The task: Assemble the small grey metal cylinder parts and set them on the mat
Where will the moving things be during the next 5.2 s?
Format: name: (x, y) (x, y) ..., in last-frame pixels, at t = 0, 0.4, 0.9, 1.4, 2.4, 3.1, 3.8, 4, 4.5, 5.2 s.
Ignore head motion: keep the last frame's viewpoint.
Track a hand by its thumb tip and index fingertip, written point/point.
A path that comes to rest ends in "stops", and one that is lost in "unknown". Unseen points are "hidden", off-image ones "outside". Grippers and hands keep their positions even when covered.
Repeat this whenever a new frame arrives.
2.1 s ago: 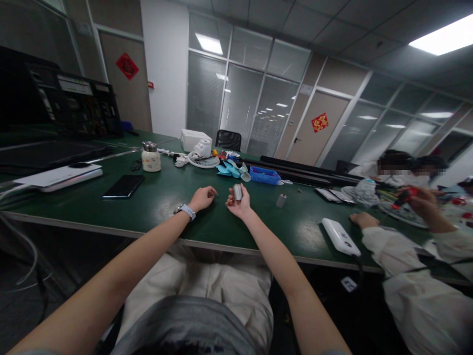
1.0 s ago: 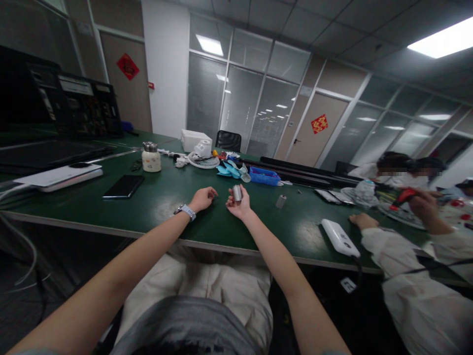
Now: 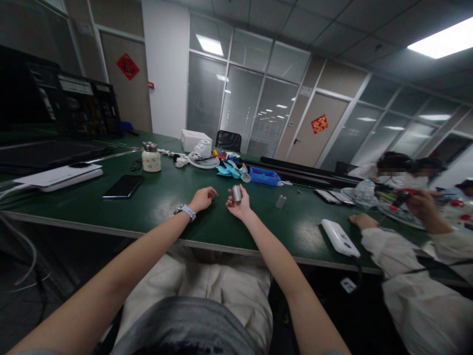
small grey metal cylinder: (236, 193) (236, 193) (236, 194) (235, 194) hidden (271, 199) stops
left hand: (211, 199)/(217, 196) (210, 199)/(217, 196) (210, 199)/(217, 195) (210, 199)/(216, 195) (211, 198)/(217, 196) (203, 186)/(202, 185) (204, 187)/(203, 187) (204, 188)/(203, 187) (204, 188)/(203, 187) (205, 192)/(205, 188)
right hand: (240, 185)/(230, 190) (240, 185)/(229, 190) (240, 185)/(229, 190) (239, 184)/(234, 189) (264, 193)/(270, 188) (207, 200)/(205, 197) (264, 186)/(264, 185) (270, 189)/(269, 189) (271, 192)/(270, 190) (268, 197)/(273, 188)

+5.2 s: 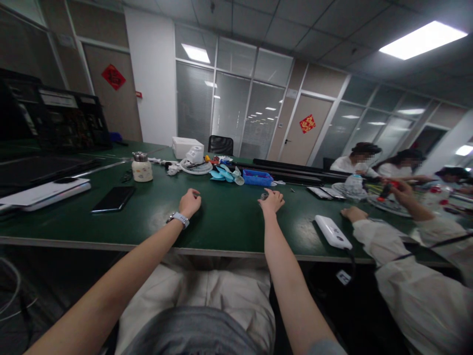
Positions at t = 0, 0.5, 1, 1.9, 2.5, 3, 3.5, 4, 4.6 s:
small grey metal cylinder: hidden hidden (275, 187) (216, 200) (216, 202) (215, 202) (217, 200) (224, 194) (228, 196)
left hand: (199, 198)/(198, 194) (199, 198)/(200, 195) (200, 199)/(201, 196) (214, 194)/(214, 195) (215, 195)/(215, 195) (212, 192)/(211, 192) (207, 200)/(206, 201) (206, 196)/(202, 196) (205, 197)/(203, 197)
right hand: (261, 198)/(266, 189) (272, 196)/(282, 194) (270, 185)/(277, 183) (209, 204)/(212, 196) (210, 206)/(213, 197) (209, 208)/(212, 198) (211, 205)/(218, 197) (226, 192)/(224, 193) (232, 191)/(226, 194)

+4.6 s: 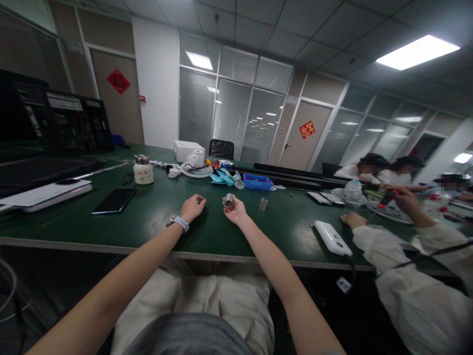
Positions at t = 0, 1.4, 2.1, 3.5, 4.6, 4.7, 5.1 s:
left hand: (205, 200)/(203, 201) (206, 203)/(205, 204) (208, 205)/(208, 205) stops

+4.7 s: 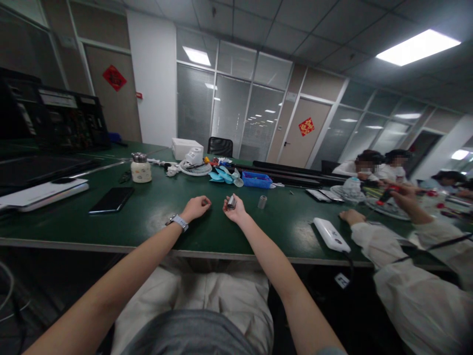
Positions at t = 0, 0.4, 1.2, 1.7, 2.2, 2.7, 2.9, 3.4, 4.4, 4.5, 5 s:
small grey metal cylinder: (231, 202) (230, 201) (226, 201) (226, 201) (226, 202) (228, 203) (229, 202) (240, 187) (275, 202) (274, 202) (274, 206)
right hand: (234, 195)/(229, 197) (234, 197)/(228, 196) (228, 196)/(223, 197) (227, 196)/(223, 197) (227, 195)/(223, 197) (230, 196)/(224, 198) (231, 197)/(225, 198) (244, 186)/(243, 183) (270, 203)/(278, 200) (271, 201)/(281, 199) (225, 202)/(225, 196)

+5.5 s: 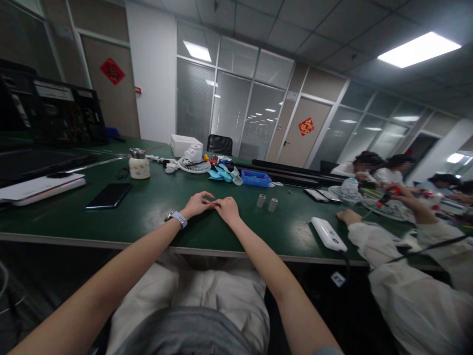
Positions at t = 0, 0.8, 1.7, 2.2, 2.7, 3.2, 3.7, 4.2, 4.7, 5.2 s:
right hand: (215, 206)/(212, 204) (273, 193)/(268, 189) (277, 198)/(271, 196) (275, 199)/(271, 196) (276, 199)/(273, 195) (277, 198)/(275, 195) (276, 197)/(274, 196) (275, 197)/(274, 197) (274, 195)/(274, 199) (274, 198)/(270, 199)

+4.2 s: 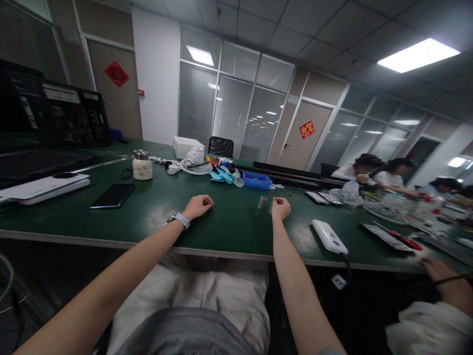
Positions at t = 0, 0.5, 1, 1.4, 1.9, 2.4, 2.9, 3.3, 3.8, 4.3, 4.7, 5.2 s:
small grey metal cylinder: (262, 202) (262, 202) (262, 202) (262, 202) (262, 202) (258, 198) (218, 204) (221, 206) stops
left hand: (211, 206)/(212, 205) (211, 206)/(212, 205) (211, 206)/(212, 205) (212, 206)/(212, 206) (211, 206)/(212, 205) (213, 204)/(213, 203) (212, 191)/(213, 197) (220, 201)/(224, 198) (222, 204)/(228, 201) (223, 203)/(227, 200) (220, 200)/(223, 195) (218, 199)/(217, 201)
right hand: (276, 199)/(275, 199) (275, 198)/(275, 201) (275, 200)/(271, 201) (275, 202)/(270, 201) (263, 195)/(269, 196) (252, 194)/(259, 197) (211, 204)/(220, 201) (214, 208)/(221, 204) (214, 211)/(220, 203) (213, 211)/(220, 203) stops

